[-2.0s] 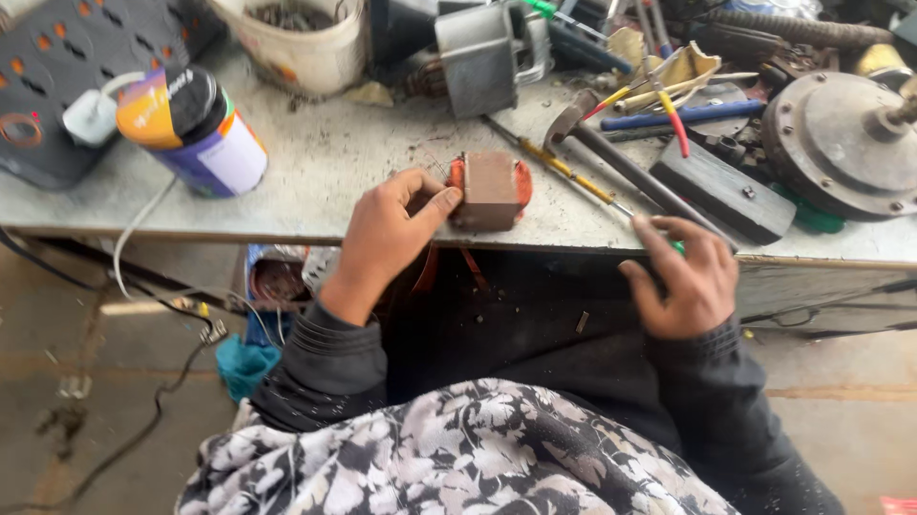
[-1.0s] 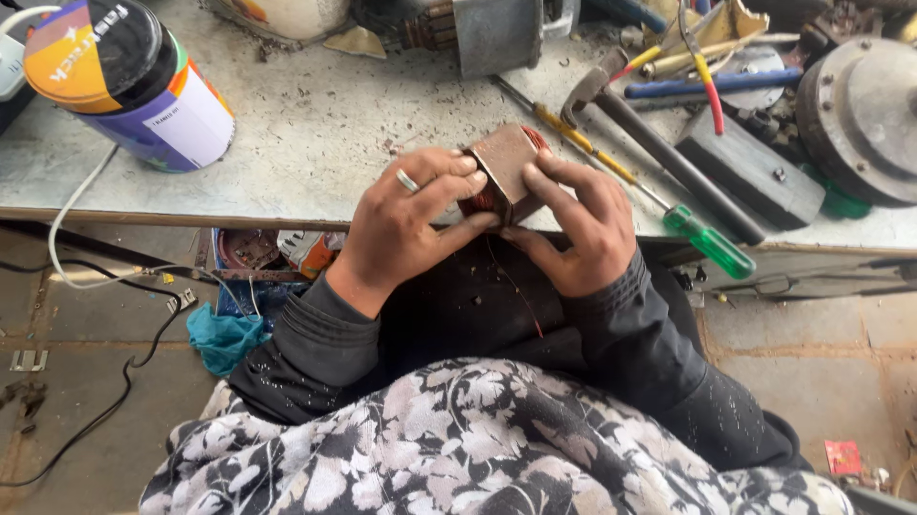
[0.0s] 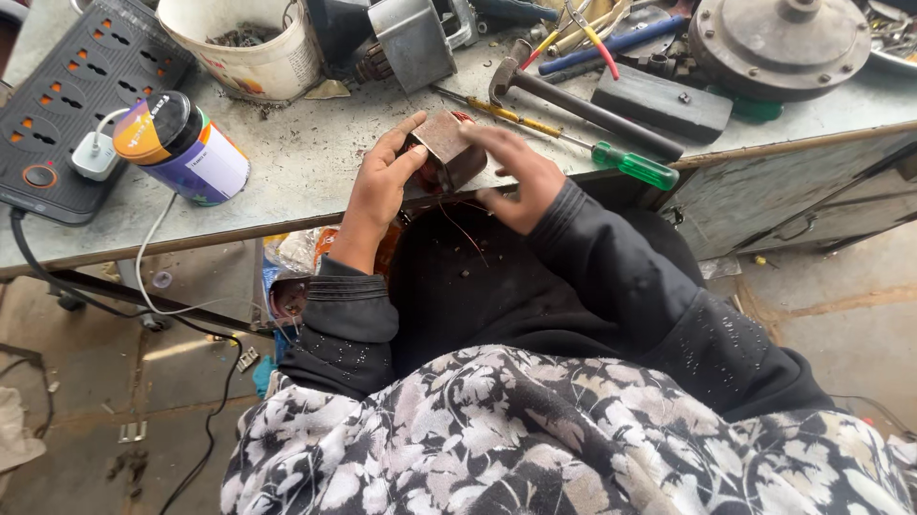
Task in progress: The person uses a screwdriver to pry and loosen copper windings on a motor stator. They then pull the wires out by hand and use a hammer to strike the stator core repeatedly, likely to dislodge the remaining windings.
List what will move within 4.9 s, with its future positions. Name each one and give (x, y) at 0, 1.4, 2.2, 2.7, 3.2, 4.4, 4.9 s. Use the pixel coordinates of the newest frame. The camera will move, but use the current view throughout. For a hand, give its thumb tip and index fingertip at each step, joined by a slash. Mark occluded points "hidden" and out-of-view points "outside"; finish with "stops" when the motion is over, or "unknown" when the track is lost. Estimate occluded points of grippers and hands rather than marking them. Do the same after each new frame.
claw hammer with dark handle: (576, 107) (554, 124) (565, 134) (570, 148) (502, 214) (487, 177) (535, 130)
left hand: (418, 152)/(423, 118) (468, 211)/(430, 126) (473, 206)/(425, 127) (474, 200)/(427, 124) stops
right hand: (486, 193)/(469, 127) (616, 153)/(616, 127) (596, 245)/(593, 175) (577, 255)/(581, 186) (551, 277)/(536, 219) (536, 246)/(528, 183) (566, 211)/(576, 134)

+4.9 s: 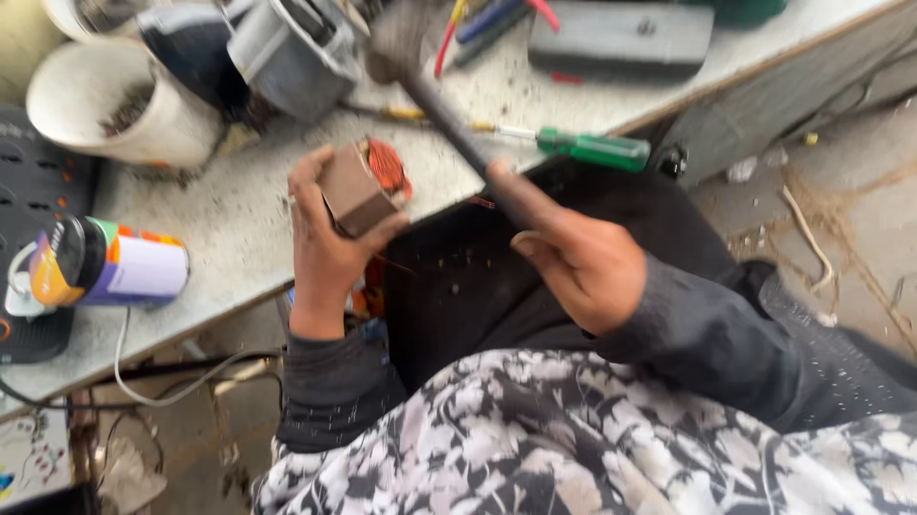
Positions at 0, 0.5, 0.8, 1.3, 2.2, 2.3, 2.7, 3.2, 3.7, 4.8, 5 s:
motor stator with copper windings: (362, 187) (360, 195) (368, 201) (350, 213) (330, 179) (323, 182) (332, 176) (338, 172) (342, 166) (338, 170) (330, 172)
claw hammer with dark handle: (456, 134) (496, 175) (515, 174) (517, 183) (443, 179) (412, 146) (386, 165) (461, 113) (412, 155) (428, 189) (446, 145)
left hand: (412, 224)/(328, 156) (420, 232)/(333, 160) (399, 249)/(348, 174) (340, 216)/(308, 185) (371, 214)/(350, 205) (366, 219)/(294, 169) (370, 213)/(307, 150) (369, 212)/(311, 148) (370, 208)/(313, 145) (364, 208)/(311, 144) (363, 215)/(326, 163)
right hand: (510, 242)/(486, 159) (543, 260)/(540, 171) (557, 275)/(546, 183) (555, 283)/(543, 187) (508, 265)/(490, 192) (503, 256)/(483, 172) (473, 250)/(434, 179) (505, 242)/(487, 191) (463, 235)/(427, 171) (497, 255)/(468, 195) (511, 230)/(491, 165)

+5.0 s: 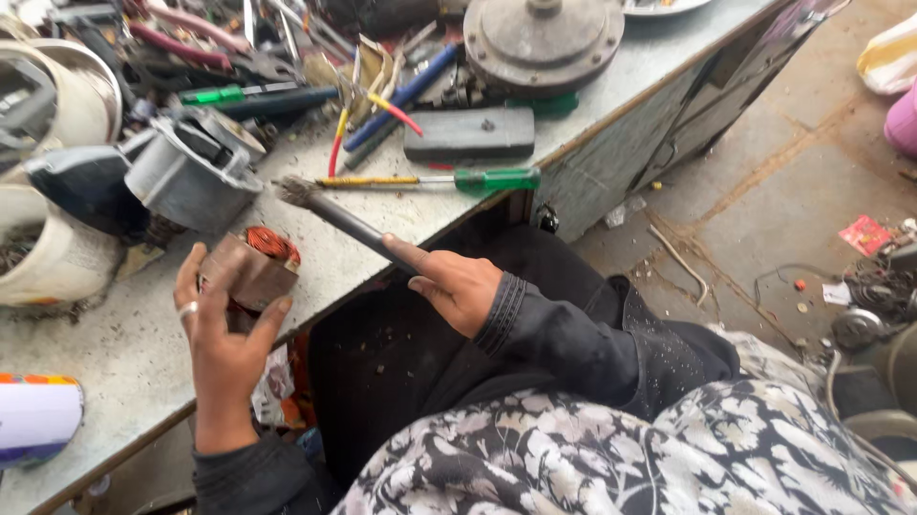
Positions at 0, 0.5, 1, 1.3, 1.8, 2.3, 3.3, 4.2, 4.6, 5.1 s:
motor stator with copper windings: (251, 270) (256, 277) (261, 283) (243, 294) (246, 288) (245, 291) (246, 302) (255, 302) (260, 298) (261, 297)
claw hammer with dark handle: (355, 230) (376, 235) (385, 239) (389, 240) (396, 234) (398, 238) (454, 236) (375, 214) (361, 204) (326, 283)
left hand: (288, 305)/(247, 263) (236, 337)/(243, 354) (254, 320)/(252, 256) (278, 321)/(228, 286) (313, 312)/(303, 305) (337, 349)/(343, 301) (295, 326)/(214, 271) (309, 310)/(225, 271) stops
right hand: (426, 291)/(397, 240) (423, 273)/(393, 236) (456, 279)/(422, 244) (464, 279)/(431, 243) (463, 278)/(441, 234) (461, 277)/(441, 233) (493, 328)/(468, 240) (415, 307)/(385, 243) (384, 301)/(340, 220) (395, 325)/(349, 266)

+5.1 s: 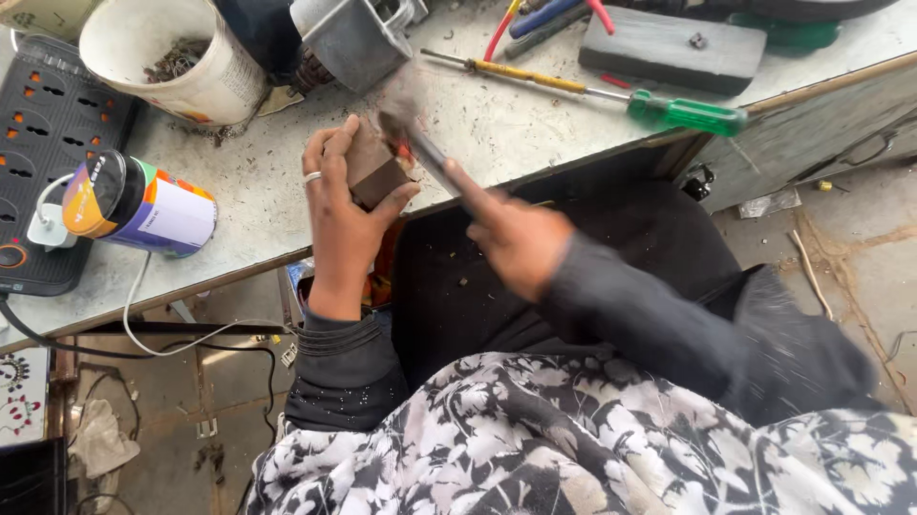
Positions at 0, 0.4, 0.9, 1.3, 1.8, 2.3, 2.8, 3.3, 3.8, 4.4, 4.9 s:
motor stator with copper windings: (374, 166) (368, 164) (378, 157) (367, 157) (363, 153) (369, 142) (373, 143) (384, 146) (389, 143) (387, 144) (394, 154)
claw hammer with dark handle: (441, 170) (436, 168) (485, 105) (480, 95) stops
left hand: (421, 194)/(351, 128) (416, 191)/(348, 128) (378, 207)/(328, 137) (344, 206)/(309, 141) (362, 203)/(324, 133) (351, 176)/(331, 128) (368, 178)/(335, 117) (390, 200)/(334, 116) (412, 203)/(342, 124) (402, 194)/(341, 130) (397, 176)/(354, 132)
right hand: (500, 238)/(474, 158) (462, 226)/(430, 137) (532, 113)/(501, 92) (450, 137)/(436, 111) (399, 187)/(386, 105) (389, 192)/(380, 96) (390, 191)/(385, 83) (408, 191)/(387, 100) (425, 174)/(413, 156) (432, 172)/(421, 161) (431, 183)/(413, 99)

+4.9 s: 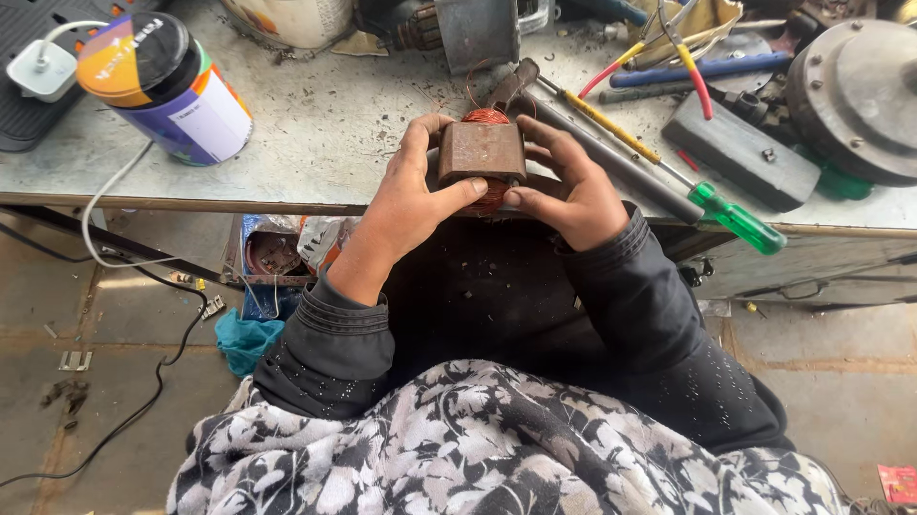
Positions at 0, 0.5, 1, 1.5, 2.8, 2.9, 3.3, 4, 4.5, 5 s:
motor stator with copper windings: (481, 157) (482, 154) (478, 159) (486, 155) (497, 161) (494, 162) (491, 160) (497, 163) (528, 191) (553, 173)
left hand: (482, 181)/(451, 119) (480, 190)/(455, 122) (484, 199)/(456, 123) (487, 195)/(457, 120) (481, 223)/(471, 116) (482, 224)/(470, 119) (469, 211)/(467, 117) (473, 208)/(460, 138) (530, 233)/(512, 162) (512, 196)/(458, 91)
right hand: (509, 201)/(525, 115) (502, 195)/(514, 122) (495, 201)/(516, 126) (501, 213)/(517, 117) (494, 227)/(540, 128) (494, 222)/(542, 123) (490, 218)/(541, 126) (494, 224)/(542, 138) (523, 250)/(578, 160) (548, 222)/(603, 147)

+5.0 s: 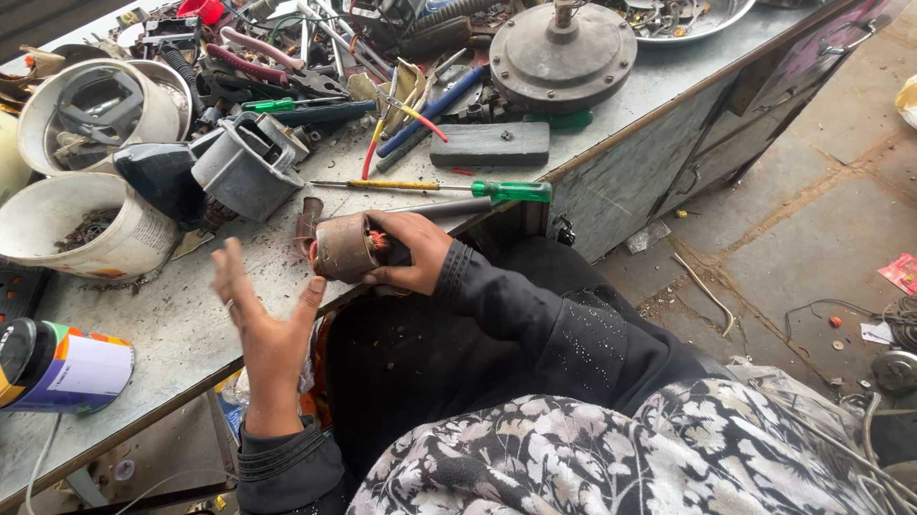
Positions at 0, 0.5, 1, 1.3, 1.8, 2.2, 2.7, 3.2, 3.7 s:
motor stator with copper windings: (347, 246) (341, 248) (354, 237) (362, 236) (354, 244) (336, 233) (302, 237) (308, 235) (313, 242)
left hand: (317, 282)/(227, 244) (328, 293)/(291, 251) (230, 289)/(232, 280) (193, 284)/(191, 271) (302, 284)/(303, 247) (323, 278)/(301, 252) (311, 293)/(306, 291) (296, 301)/(294, 288) (303, 286)/(278, 253)
right hand: (370, 279)/(368, 207) (368, 276)/(358, 206) (379, 255)/(377, 204) (389, 259)/(378, 210) (388, 263)/(378, 212) (373, 254)/(365, 188) (342, 279)/(309, 191) (345, 285)/(309, 194) (347, 290)/(312, 195)

